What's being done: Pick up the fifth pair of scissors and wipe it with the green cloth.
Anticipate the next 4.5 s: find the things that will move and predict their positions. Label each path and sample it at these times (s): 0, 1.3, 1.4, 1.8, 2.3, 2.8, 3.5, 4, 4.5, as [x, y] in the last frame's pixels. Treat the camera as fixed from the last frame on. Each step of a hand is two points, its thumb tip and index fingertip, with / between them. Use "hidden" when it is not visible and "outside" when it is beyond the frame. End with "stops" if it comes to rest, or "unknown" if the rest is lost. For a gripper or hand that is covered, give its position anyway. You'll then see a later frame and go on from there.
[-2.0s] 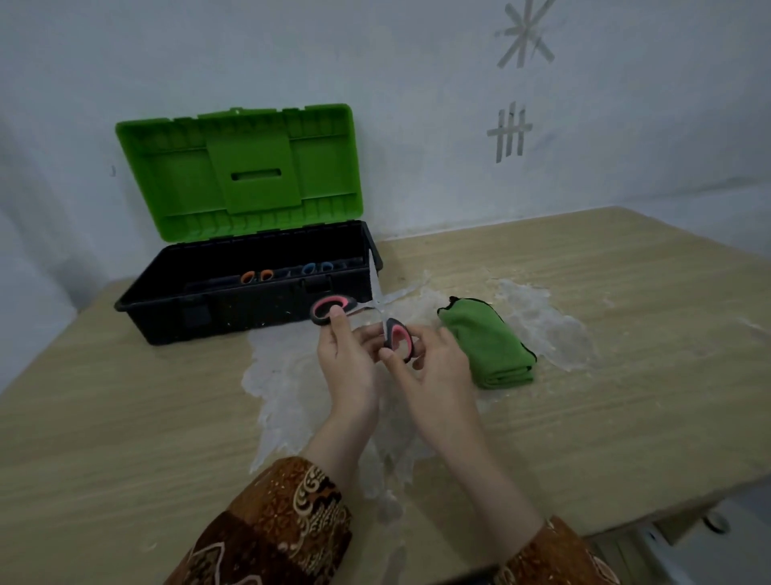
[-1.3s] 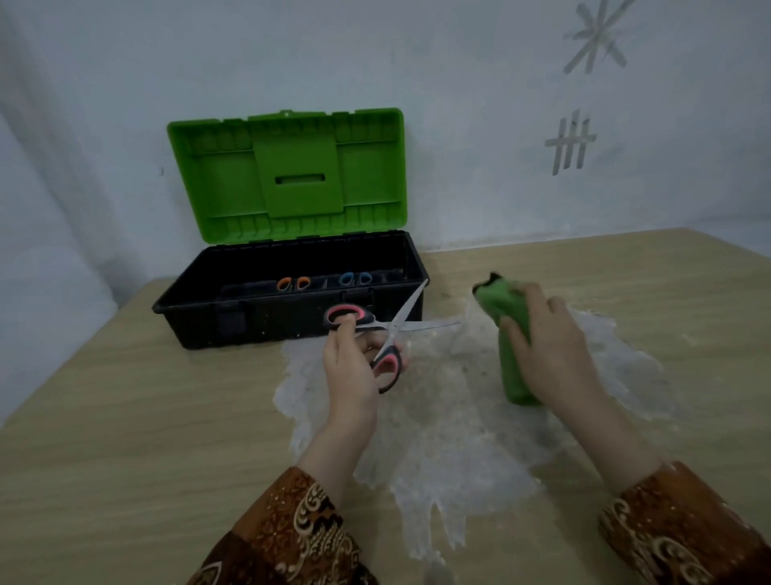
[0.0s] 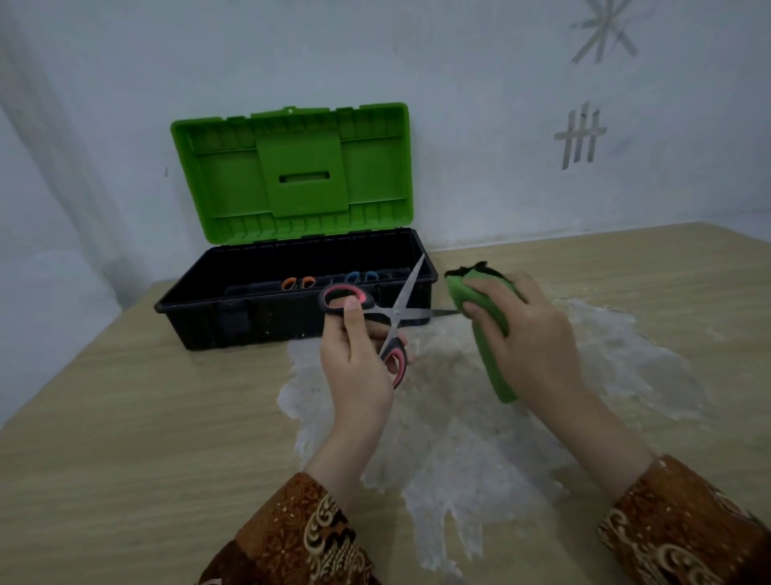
pink and black handled scissors: [389, 316] [403, 330] [393, 328] [387, 330] [394, 332] [410, 335] [408, 331] [400, 329] [398, 330]
green cloth: [487, 329] [459, 341] [445, 356] [427, 346] [450, 344] [475, 335] [448, 326] [442, 332] [445, 337]
left hand: [349, 295]/[378, 302] [375, 297]/[398, 316] [372, 296]/[395, 312] [373, 297]/[397, 314] [379, 296]/[402, 311] [376, 300]/[397, 320] [375, 299]/[403, 317] [374, 296]/[403, 315] [370, 297]/[399, 310]
right hand: [467, 301]/[466, 281] [435, 319]/[439, 310] [417, 349]/[416, 334] [414, 341]/[401, 340] [432, 330]/[417, 323] [448, 315]/[444, 299] [429, 324]/[421, 313] [417, 327]/[410, 316] [431, 331]/[415, 320]

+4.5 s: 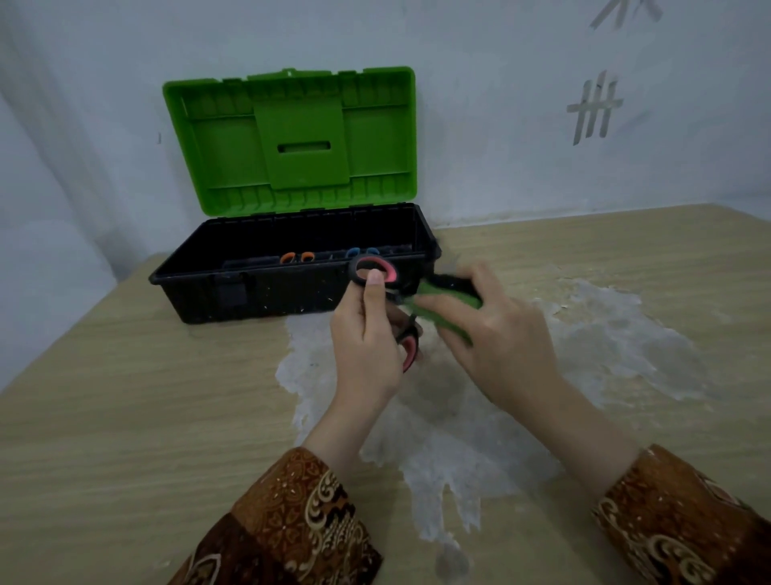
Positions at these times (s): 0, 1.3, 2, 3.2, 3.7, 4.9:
pink and black handled scissors: [400, 304] [418, 312] [380, 289] [392, 298] [395, 291] [366, 281]
green cloth: [448, 311] [481, 311] [455, 316] [455, 318] [482, 297] [486, 317]
left hand: [372, 269]/[402, 283] [385, 271]/[408, 295] [328, 263]/[361, 274] [347, 270]/[381, 280] [352, 259]/[383, 277] [320, 252]/[350, 267]
right hand: [434, 305]/[418, 295] [469, 294]/[451, 278] [445, 309]/[418, 287] [448, 304]/[421, 286] [473, 283]/[448, 256] [465, 297]/[456, 268]

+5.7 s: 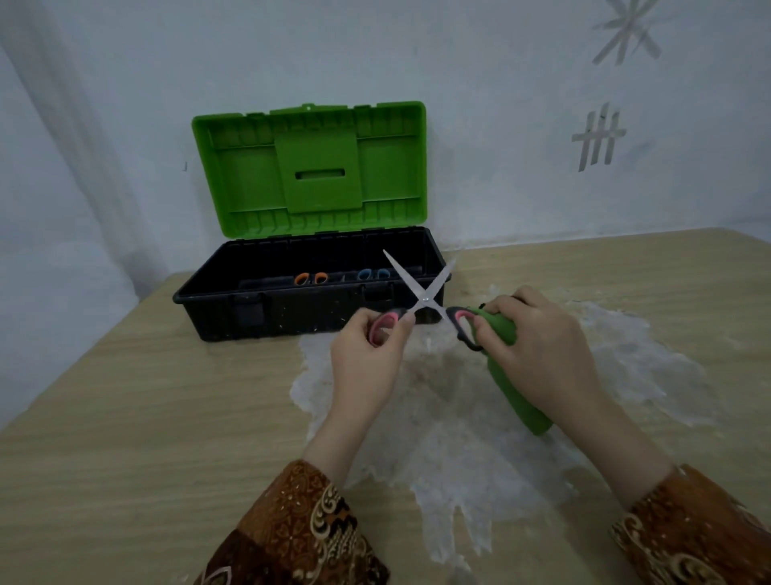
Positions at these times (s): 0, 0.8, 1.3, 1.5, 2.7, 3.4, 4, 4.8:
pink and black handled scissors: [425, 305] [398, 317] [413, 328] [399, 322] [398, 319] [397, 323] [402, 324] [440, 341]
green cloth: [507, 365] [473, 394] [472, 347] [457, 352] [457, 342] [455, 350] [473, 340] [501, 337]
left hand: [408, 313]/[398, 329] [381, 308]/[409, 317] [376, 303]/[400, 315] [362, 296]/[385, 312] [360, 288]/[388, 304] [361, 294]/[389, 310] [365, 297]/[390, 309] [410, 306]/[429, 326]
right hand: [473, 313]/[483, 318] [436, 335]/[440, 346] [452, 324]/[443, 306] [445, 339]/[423, 318] [445, 328]/[429, 301] [440, 332]/[420, 309] [454, 321]/[441, 298] [486, 304]/[479, 289]

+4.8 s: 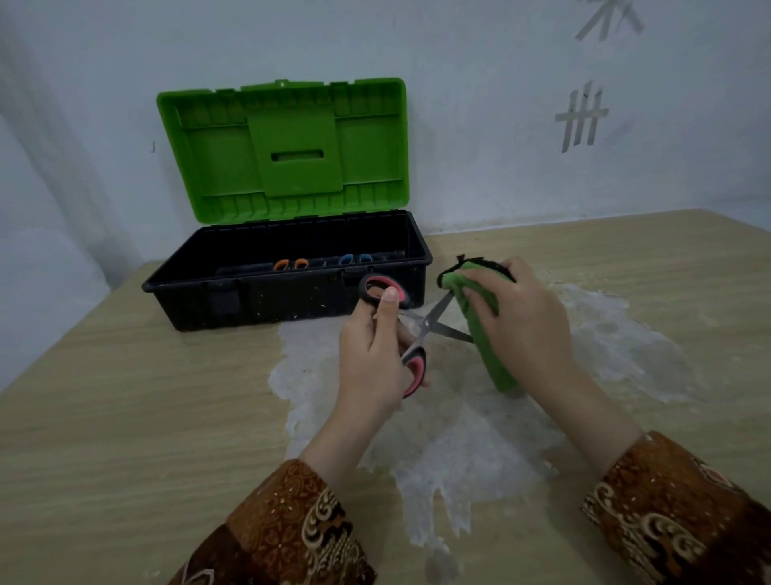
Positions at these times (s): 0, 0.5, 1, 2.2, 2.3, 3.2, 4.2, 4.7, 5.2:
pink and black handled scissors: [419, 324] [394, 320] [423, 326] [412, 329] [411, 328] [383, 312] [393, 309] [379, 302] [372, 298]
green cloth: [482, 320] [441, 338] [488, 320] [477, 312] [474, 310] [427, 331] [446, 303] [416, 306] [433, 346]
left hand: [388, 289]/[408, 309] [374, 282]/[400, 301] [394, 287]/[413, 310] [388, 282]/[403, 307] [385, 280]/[399, 308] [352, 285]/[381, 315] [356, 281]/[385, 301] [348, 278]/[376, 290] [343, 274]/[372, 286]
right hand: [467, 286]/[460, 271] [412, 321]/[405, 298] [469, 286]/[461, 273] [464, 311]/[464, 300] [463, 304]/[466, 297] [407, 322]/[398, 307] [439, 298]/[420, 278] [406, 318]/[385, 305] [410, 322]/[394, 303]

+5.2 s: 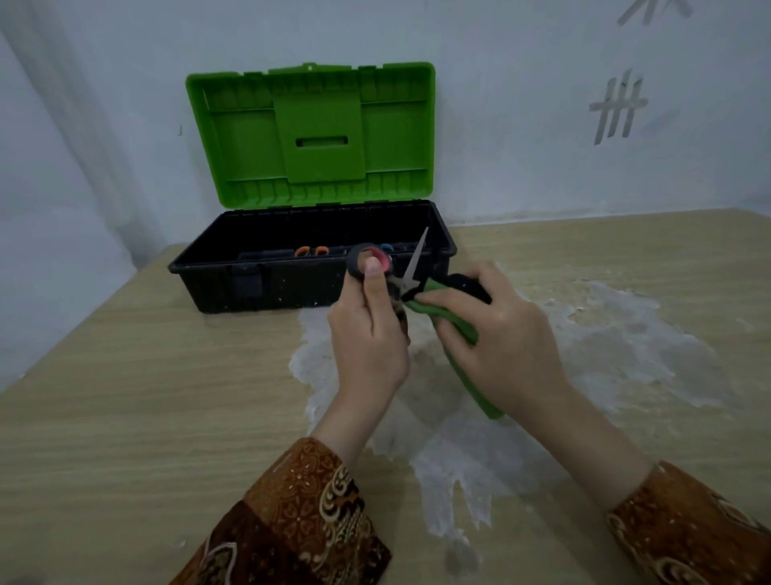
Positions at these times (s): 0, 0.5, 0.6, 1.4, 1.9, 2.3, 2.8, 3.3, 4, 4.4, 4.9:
pink and black handled scissors: [399, 286] [390, 279] [385, 269] [401, 268] [409, 293] [405, 287] [428, 292] [428, 299] [406, 290] [430, 298] [423, 291]
green cloth: [458, 338] [459, 336] [476, 333] [486, 329] [474, 317] [479, 323] [472, 312] [498, 297] [456, 324] [462, 323] [512, 292]
left hand: [371, 260]/[400, 274] [335, 255]/[375, 268] [324, 255]/[363, 267] [343, 253]/[380, 271] [374, 263]/[401, 280] [373, 260]/[401, 282] [419, 276]/[430, 274] [389, 271]/[416, 291] [359, 261]/[391, 275] [401, 268]/[426, 286] [377, 262]/[404, 280]
right hand: [435, 312]/[419, 292] [436, 319]/[419, 303] [445, 313]/[432, 296] [467, 279]/[457, 272] [445, 294]/[440, 274] [459, 296]/[446, 279] [453, 294]/[436, 274] [484, 265]/[475, 246] [444, 309]/[420, 298] [451, 286]/[436, 264] [503, 261]/[496, 241]

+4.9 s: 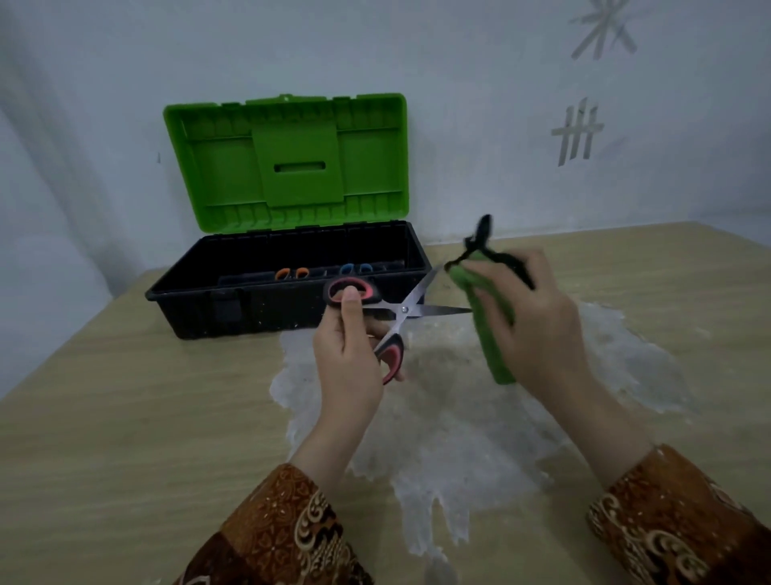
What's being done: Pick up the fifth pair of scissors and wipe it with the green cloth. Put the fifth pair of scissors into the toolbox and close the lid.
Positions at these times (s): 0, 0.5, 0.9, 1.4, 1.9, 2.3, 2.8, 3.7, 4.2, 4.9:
pink and black handled scissors: [396, 314] [371, 295] [396, 311] [387, 313] [372, 271] [260, 231] [246, 284] [242, 289] [242, 289] hidden
green cloth: [488, 308] [569, 346] [624, 376] [621, 361] stops
green toolbox lid: [292, 163] [292, 163] [292, 163] [292, 163] [292, 163] [292, 163] [292, 163] [295, 161] [292, 161] [295, 240]
left hand: [352, 286]/[380, 303] [317, 279]/[348, 294] [347, 291]/[371, 302] [332, 301]/[364, 308] [342, 285]/[342, 317] [227, 249]/[238, 274] [208, 278]/[212, 306] [197, 166]/[169, 165] [134, 120]/[156, 157] [180, 276]/[175, 286]
right hand: [472, 282]/[465, 263] [547, 294]/[551, 283] [594, 330]/[599, 322] [397, 342]/[390, 337] [383, 297]/[381, 293] [276, 251]/[280, 251] [243, 297]/[262, 291] [401, 138]/[430, 155] [403, 105]/[409, 136] [400, 255]/[417, 241]

